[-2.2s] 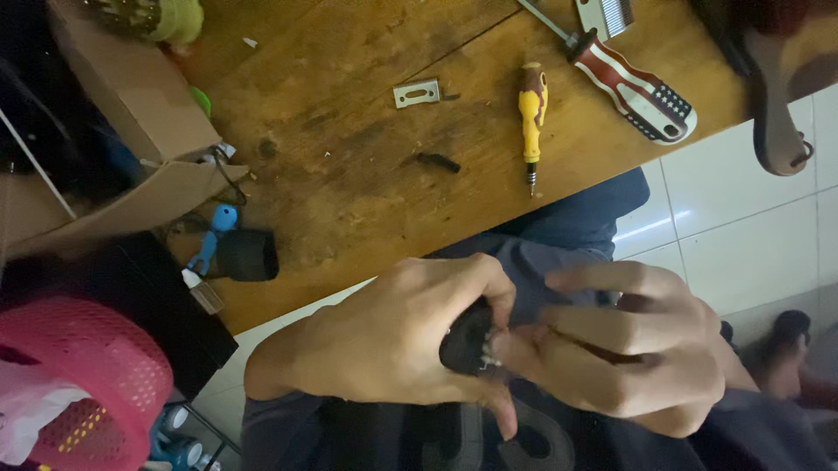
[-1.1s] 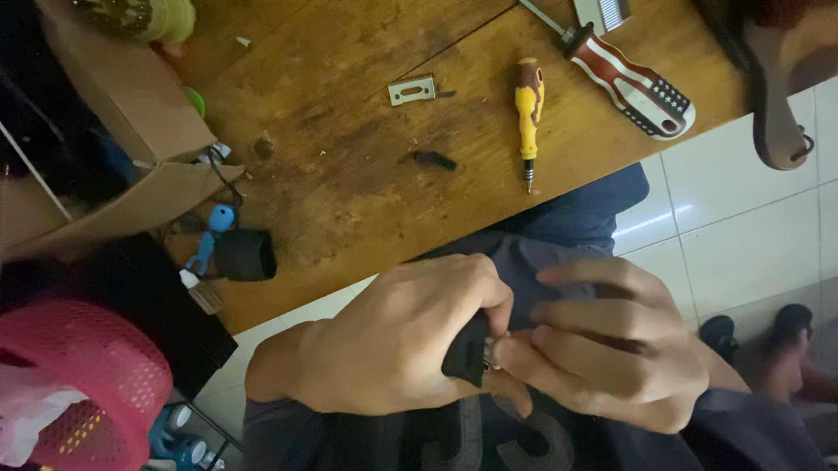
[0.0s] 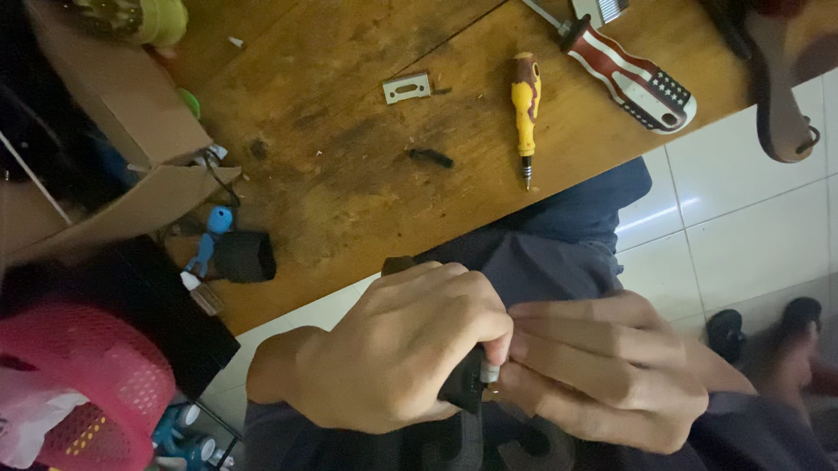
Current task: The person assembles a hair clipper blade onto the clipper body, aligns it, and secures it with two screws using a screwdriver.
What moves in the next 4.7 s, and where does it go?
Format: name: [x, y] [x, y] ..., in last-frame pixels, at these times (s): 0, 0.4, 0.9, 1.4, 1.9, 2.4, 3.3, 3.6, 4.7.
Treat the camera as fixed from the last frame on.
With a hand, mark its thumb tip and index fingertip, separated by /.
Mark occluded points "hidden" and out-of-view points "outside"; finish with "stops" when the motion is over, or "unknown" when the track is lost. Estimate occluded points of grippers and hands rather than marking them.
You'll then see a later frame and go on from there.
black hair clipper: [463, 378] [465, 376] [468, 376] [471, 385] [465, 395] [451, 353] [461, 321] [455, 318] [453, 350]
left hand: [480, 392]/[486, 348] [478, 394]/[488, 346] [485, 396]/[492, 341] [511, 406]/[499, 346] [494, 407]/[510, 354] [517, 420]/[485, 340] [493, 467]/[500, 278] [504, 427]/[506, 274] [496, 467]/[477, 299]
right hand: [492, 385]/[508, 372] [514, 395]/[510, 377] [501, 395]/[510, 369] [521, 412]/[519, 383] [514, 416]/[515, 379] [498, 377]/[496, 357] [498, 358]/[486, 324] [514, 356]/[488, 328] [514, 373]/[508, 323]

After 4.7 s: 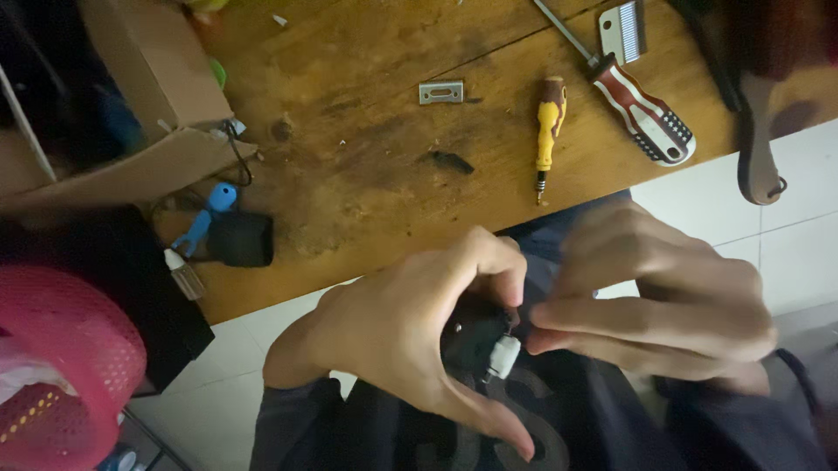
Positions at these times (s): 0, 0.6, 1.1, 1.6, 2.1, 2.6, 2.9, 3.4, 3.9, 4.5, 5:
black hair clipper: [474, 335] [490, 359] [446, 280] [433, 237] [435, 246] [448, 265] [446, 273] [433, 300] [439, 308] stops
left hand: [507, 453]/[503, 287] [523, 452]/[514, 309] [386, 382]/[469, 203] [353, 198]/[443, 108] [394, 244]/[465, 190] [437, 288]/[464, 183] [446, 301]/[457, 197] [462, 337]/[458, 231] [468, 353]/[458, 239] [469, 359]/[456, 236] [473, 358]/[454, 238]
right hand: [535, 358]/[541, 305] [531, 370]/[541, 323] [514, 361]/[525, 213] [468, 277]/[476, 237] [475, 297]/[498, 243] [484, 289]/[495, 214] [483, 314]/[458, 250] [464, 339]/[469, 298] [478, 332]/[489, 320] [475, 337]/[499, 327] [474, 332]/[505, 328]

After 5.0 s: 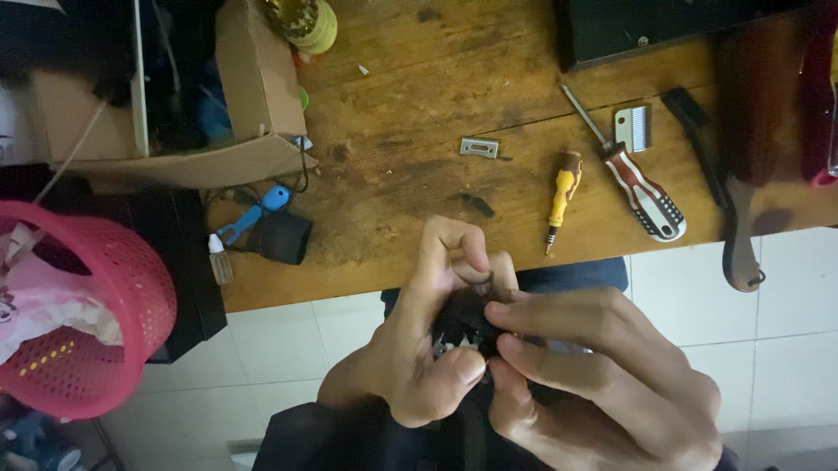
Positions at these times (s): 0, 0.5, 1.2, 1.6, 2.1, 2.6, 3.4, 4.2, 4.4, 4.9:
black hair clipper: [465, 324] [470, 329] [473, 333] [476, 331] [476, 328] [477, 326] [482, 334] stops
left hand: [485, 363]/[479, 270] [492, 369]/[487, 272] [489, 364]/[489, 272] [486, 371]/[489, 273] [491, 368]/[487, 274] [487, 362]/[490, 271] [496, 362]/[496, 281] [498, 366]/[501, 278] [497, 368]/[499, 276] [495, 374]/[489, 278]
right hand: [488, 343]/[517, 339] [496, 349]/[520, 339] [493, 368]/[523, 349] [497, 367]/[515, 351] [497, 361]/[515, 348] [498, 363]/[515, 345] [504, 391]/[520, 359] [510, 399]/[520, 362] [499, 397]/[518, 366] [496, 375]/[520, 353]

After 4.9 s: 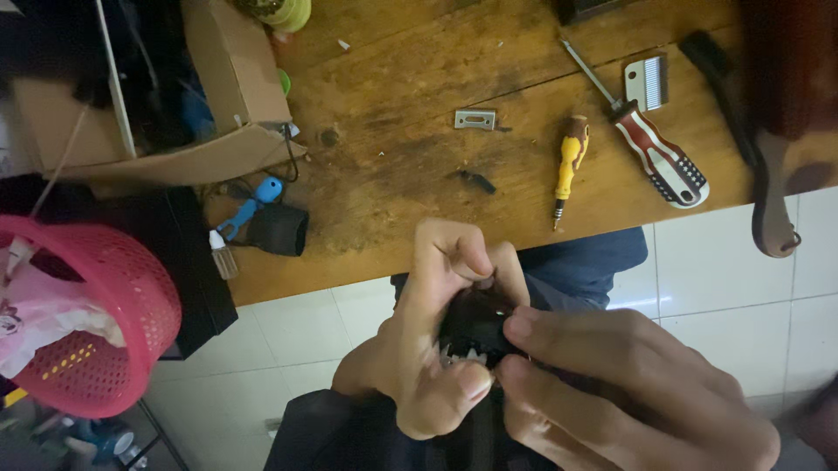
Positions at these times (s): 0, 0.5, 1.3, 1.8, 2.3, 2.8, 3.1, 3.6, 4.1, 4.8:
black hair clipper: [474, 328] [474, 330] [479, 337] [480, 322] [476, 291] [479, 283] [483, 286] [488, 288] [488, 281] [476, 268]
left hand: [483, 377]/[483, 266] [479, 379]/[482, 272] [492, 374]/[484, 278] [504, 359]/[482, 268] [526, 328]/[464, 246] [530, 310]/[463, 249] [536, 319]/[469, 249] [536, 321]/[479, 250] [529, 315]/[475, 238] [524, 304]/[463, 215]
right hand: [490, 373]/[514, 351] [487, 375]/[512, 356] [504, 380]/[519, 357] [539, 355]/[535, 332] [498, 330]/[502, 300] [496, 313]/[510, 286] [508, 328]/[509, 294] [525, 328]/[519, 292] [532, 307]/[519, 274] [485, 300]/[510, 219]

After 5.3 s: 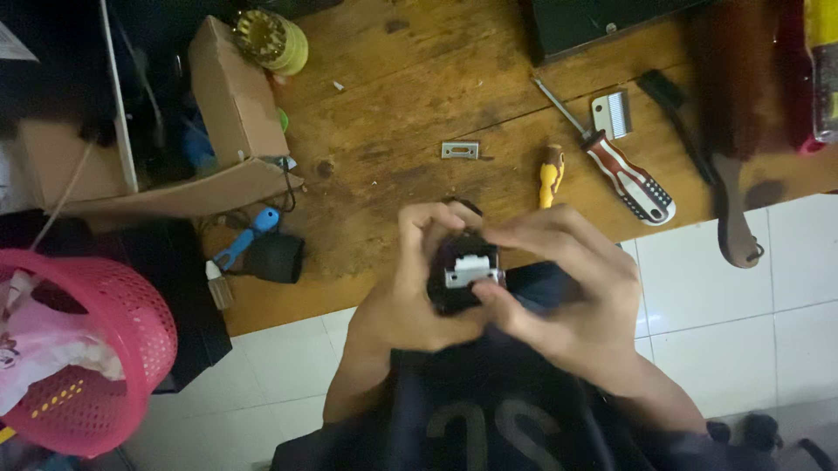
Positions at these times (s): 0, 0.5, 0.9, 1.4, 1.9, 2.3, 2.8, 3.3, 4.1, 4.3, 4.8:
black hair clipper: [465, 272] [436, 216] [425, 180] [409, 170] [394, 162] [392, 168] [395, 170] [399, 175] [419, 189] stops
small slotted metal cutter blade: [460, 150] [460, 150] [460, 150] [460, 150] [460, 150] [460, 150] [451, 147] [477, 100] [456, 130] [447, 137] [444, 150]
left hand: [487, 312]/[455, 222] [452, 209]/[450, 166] [423, 135]/[449, 122] [401, 121]/[437, 114] [378, 109]/[419, 99] [382, 122]/[416, 112] [390, 132]/[419, 114] [400, 144]/[424, 122] [434, 165]/[444, 135] [441, 171]/[445, 136] [443, 175]/[445, 140]
right hand: [478, 286]/[498, 231] [607, 165]/[621, 142] [629, 120]/[631, 73] [617, 141]/[620, 71] [611, 126]/[617, 68] [477, 164]/[462, 106] [492, 165]/[491, 152] [487, 118]/[475, 87] [459, 142]/[454, 112] [460, 133]/[459, 120] [449, 147]/[445, 141]

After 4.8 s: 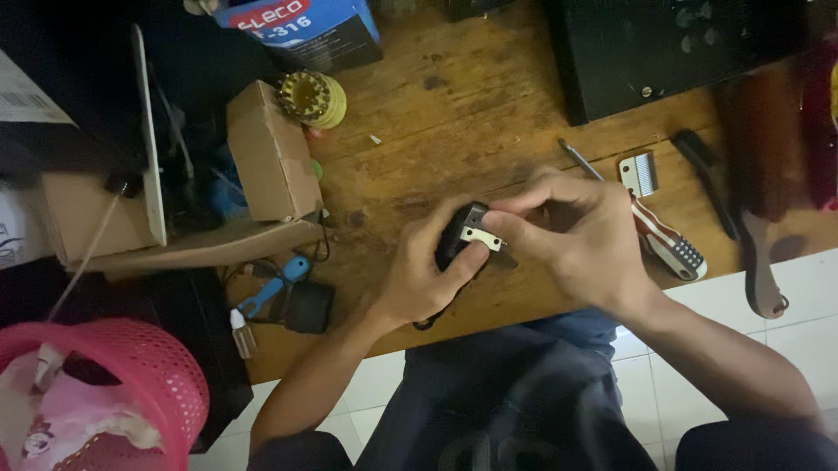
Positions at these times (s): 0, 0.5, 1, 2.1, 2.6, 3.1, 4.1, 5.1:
small slotted metal cutter blade: [486, 221] [480, 222] [478, 233] [480, 231] [487, 235] [497, 241] [495, 248] [467, 225]
large brown wooden-handled brush: [756, 190] [756, 190] [756, 190] [756, 169] [759, 177] [718, 232] [602, 260] [796, 198]
small black cleaning brush: [704, 175] [704, 175] [704, 175] [704, 175] [681, 181] stops
left hand: [487, 248]/[484, 209] [481, 245]/[479, 208] [481, 256]/[476, 212] [480, 249]/[487, 219] [494, 269]/[495, 221] [503, 278]/[502, 228] [504, 283]/[499, 231] [476, 254]/[483, 214]
right hand: [496, 224]/[491, 217] [478, 227]/[495, 211] [495, 240]/[496, 224] [737, 180]/[782, 156] [730, 215]/[778, 185] [724, 331]/[739, 246] [616, 296]/[627, 238] [769, 227]/[803, 198]

